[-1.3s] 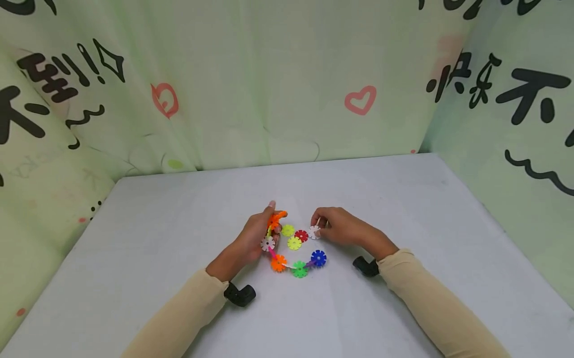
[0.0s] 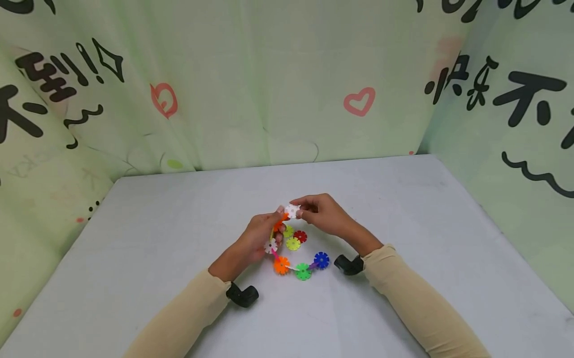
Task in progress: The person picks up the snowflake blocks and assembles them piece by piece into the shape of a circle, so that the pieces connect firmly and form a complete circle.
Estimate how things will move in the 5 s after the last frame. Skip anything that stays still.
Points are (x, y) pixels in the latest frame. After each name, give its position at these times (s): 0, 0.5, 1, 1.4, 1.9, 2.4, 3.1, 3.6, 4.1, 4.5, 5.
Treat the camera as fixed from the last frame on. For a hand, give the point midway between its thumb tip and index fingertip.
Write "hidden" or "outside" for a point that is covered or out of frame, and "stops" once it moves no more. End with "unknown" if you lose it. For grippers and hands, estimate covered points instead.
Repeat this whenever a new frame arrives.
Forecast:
multicolored snowflake block chain: (283, 266) (282, 266) (283, 272) (285, 275) (285, 277) (287, 276) (291, 278) (290, 277) (298, 280) stops
white snowflake block: (291, 211) (288, 212) (280, 218) (282, 220) (281, 221) (284, 221) (285, 224) (284, 224) (272, 229) (275, 234) (277, 234)
yellow snowflake block: (293, 243) (293, 243) (292, 244) (298, 233) (299, 220) (293, 218) (289, 219) (290, 219) (281, 223) (282, 227) (284, 226)
red snowflake block: (300, 237) (300, 237) (300, 237) (300, 237) (300, 237) (300, 237) (300, 237) (300, 237) (301, 237) (302, 225) (295, 216)
right hand: (303, 208) (300, 205) (300, 235) (303, 235) (305, 219) (304, 216) (302, 219) (302, 220) (309, 236) (308, 225) (305, 213)

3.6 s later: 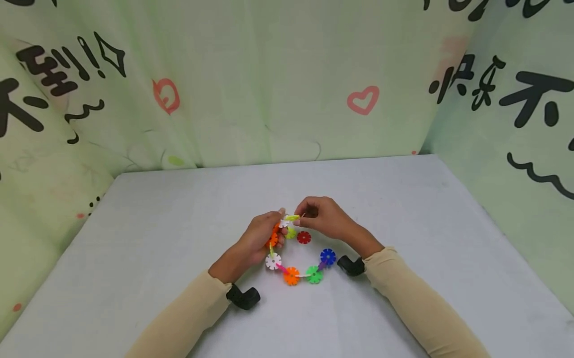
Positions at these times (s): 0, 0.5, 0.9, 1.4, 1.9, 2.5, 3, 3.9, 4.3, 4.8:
multicolored snowflake block chain: (291, 276) (300, 279) (302, 280) (303, 280) (304, 281) (304, 280) (293, 282) (298, 282) (302, 282) (304, 281)
white snowflake block: (286, 223) (274, 227) (277, 232) (279, 233) (280, 232) (278, 233) (267, 234) (267, 239) stops
yellow snowflake block: (292, 218) (283, 221) (284, 225) (286, 225) (287, 226) (285, 228) (272, 227) stops
red snowflake block: (304, 237) (303, 236) (304, 224) (298, 215) (295, 217) (294, 219) (282, 221) stops
yellow snowflake block: (291, 233) (291, 233) (291, 233) (291, 233) (291, 233) (291, 233) (291, 233) (292, 231) (297, 222) (293, 218)
right hand: (304, 219) (311, 235) (310, 224) (307, 212) (304, 214) (302, 216) (300, 224) (301, 229) (306, 222) (303, 220)

